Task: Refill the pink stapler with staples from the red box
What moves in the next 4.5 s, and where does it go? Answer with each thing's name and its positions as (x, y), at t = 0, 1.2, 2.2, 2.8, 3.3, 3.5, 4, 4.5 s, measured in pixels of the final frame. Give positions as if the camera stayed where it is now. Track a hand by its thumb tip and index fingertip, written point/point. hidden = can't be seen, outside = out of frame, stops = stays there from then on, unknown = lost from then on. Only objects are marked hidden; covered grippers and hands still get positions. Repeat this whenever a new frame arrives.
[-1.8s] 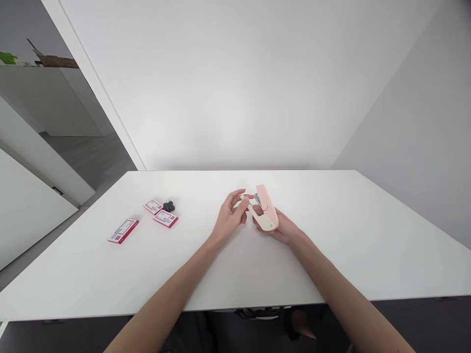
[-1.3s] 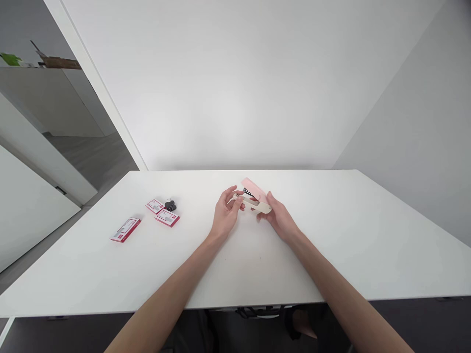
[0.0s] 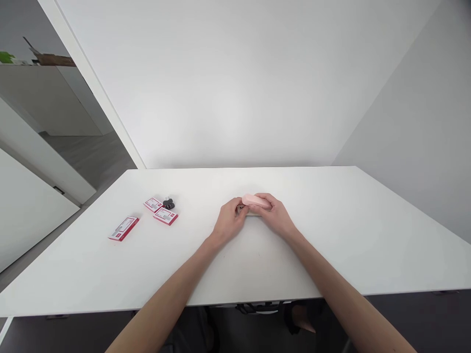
left hand: (248, 206)/(248, 212) (250, 207)/(252, 209) (254, 212)/(255, 211) (255, 213)/(256, 210) (256, 212)/(254, 209) (256, 210)/(253, 207) (194, 212)/(194, 203) (122, 236)/(102, 229)
right hand: (251, 205)/(253, 198) (254, 203)/(253, 198) (265, 193)/(257, 192) (269, 191)/(259, 195) (284, 184)/(265, 193) (284, 186)/(273, 195) (282, 192)/(276, 198) (297, 224)/(294, 224)

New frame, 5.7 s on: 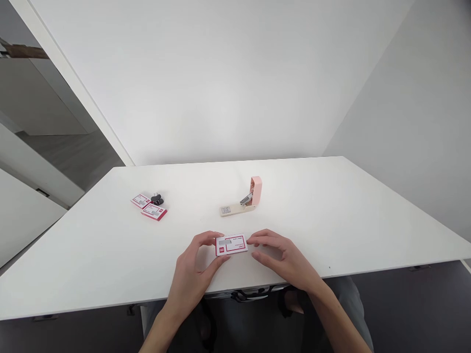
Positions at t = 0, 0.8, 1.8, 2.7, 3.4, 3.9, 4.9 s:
red and white staple box: (231, 245) (232, 249) (241, 247) (240, 232) (230, 230) (235, 230) (234, 236)
left hand: (225, 252)/(219, 236) (231, 258)/(225, 242) (232, 260)/(228, 240) (225, 248)/(227, 250) (218, 242)/(222, 244) (214, 245)/(220, 242) (217, 245)/(219, 246)
right hand: (253, 251)/(244, 245) (247, 247)/(241, 244) (258, 238)/(258, 247) (254, 235)/(253, 236) (244, 232)/(238, 235) (248, 228)/(248, 232) (246, 235)/(247, 239)

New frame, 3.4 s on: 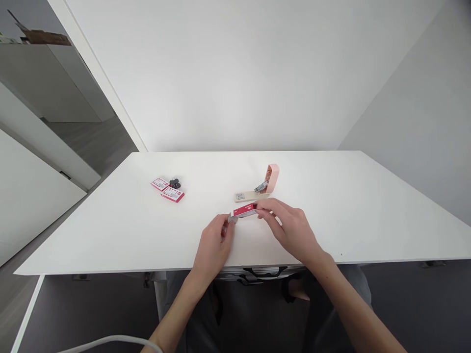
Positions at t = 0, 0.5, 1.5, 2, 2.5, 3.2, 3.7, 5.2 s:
red and white staple box: (245, 211) (250, 211) (249, 217) (250, 217) (250, 217) (253, 216) (263, 209) (254, 221)
left hand: (233, 221)/(236, 223) (230, 223)/(235, 221) (232, 224)/(233, 225) (233, 225)/(234, 226) (239, 228)/(235, 226) (237, 225)/(235, 227) (234, 225)/(233, 225) (240, 228)/(239, 236)
right hand: (261, 210)/(254, 214) (264, 209)/(262, 214) (262, 215)/(261, 220) (263, 216)/(261, 219) (264, 216)/(262, 218) (266, 214)/(264, 217) (277, 206)/(274, 209) (269, 213)/(266, 218)

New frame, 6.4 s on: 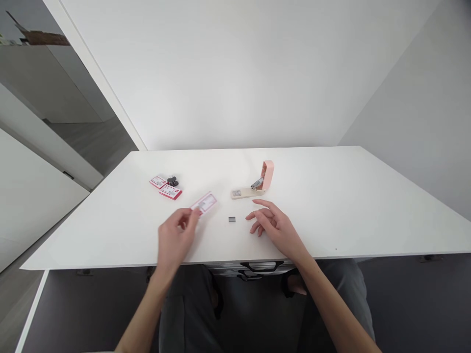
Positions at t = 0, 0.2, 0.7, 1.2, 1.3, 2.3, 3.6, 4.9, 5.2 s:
red and white staple box: (205, 204) (172, 210) (153, 210) stops
strip of metal staples: (232, 219) (232, 219) (232, 219) hidden hidden (247, 214) (253, 195) (253, 183) (253, 183)
left hand: (199, 211)/(197, 220) (159, 208)/(162, 218) (221, 223)/(222, 213) (225, 200)/(227, 207) (228, 197)/(230, 205) (245, 210)/(246, 218) (256, 197)/(255, 192) (254, 185)/(256, 183) (254, 186)/(256, 183)
right hand: (258, 212)/(252, 202) (256, 213)/(251, 209) (256, 213)/(251, 210) (256, 212)/(250, 210) (256, 212)/(250, 211) (252, 218)/(247, 211) (266, 201)/(258, 194) (260, 207)/(254, 205) (259, 208)/(254, 207)

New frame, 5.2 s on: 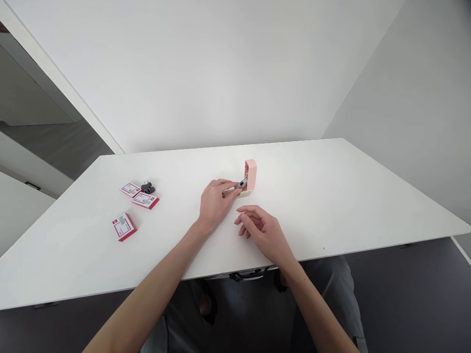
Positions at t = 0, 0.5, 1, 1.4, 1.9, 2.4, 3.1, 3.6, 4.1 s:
right hand: (242, 216)/(237, 214) (242, 215)/(237, 215) (242, 215)/(236, 216) (242, 215)/(237, 217) (242, 215)/(237, 218) (241, 216)/(236, 218) (251, 204)/(251, 201) (248, 179)/(244, 174) (248, 182)/(243, 177)

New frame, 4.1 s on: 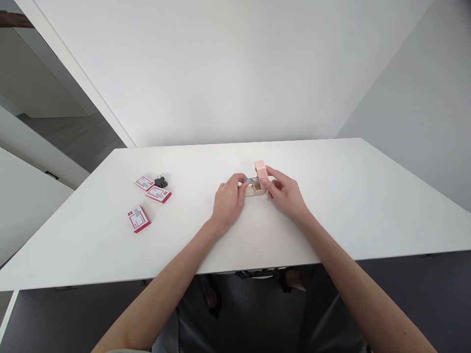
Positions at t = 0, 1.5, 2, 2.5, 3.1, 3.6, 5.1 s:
pink stapler: (256, 182) (254, 185) (253, 187) (254, 190) (262, 204) stops
red and white staple box: (139, 218) (139, 218) (139, 218) (135, 222) (219, 232) (246, 217) (248, 217)
red and white staple box: (158, 193) (158, 193) (158, 193) (158, 193) (158, 193) (158, 193) (175, 194)
left hand: (245, 183)/(247, 183) (237, 190)/(252, 176) (229, 193)/(240, 176) (150, 224)/(134, 202) (221, 246)/(217, 213) (251, 232)/(248, 200) (181, 205)/(164, 188)
right hand: (263, 179)/(257, 174) (257, 187)/(254, 178) (257, 188)/(257, 178) (254, 198)/(256, 194) (262, 210)/(269, 210) (264, 204)/(268, 207) (283, 206)/(277, 212)

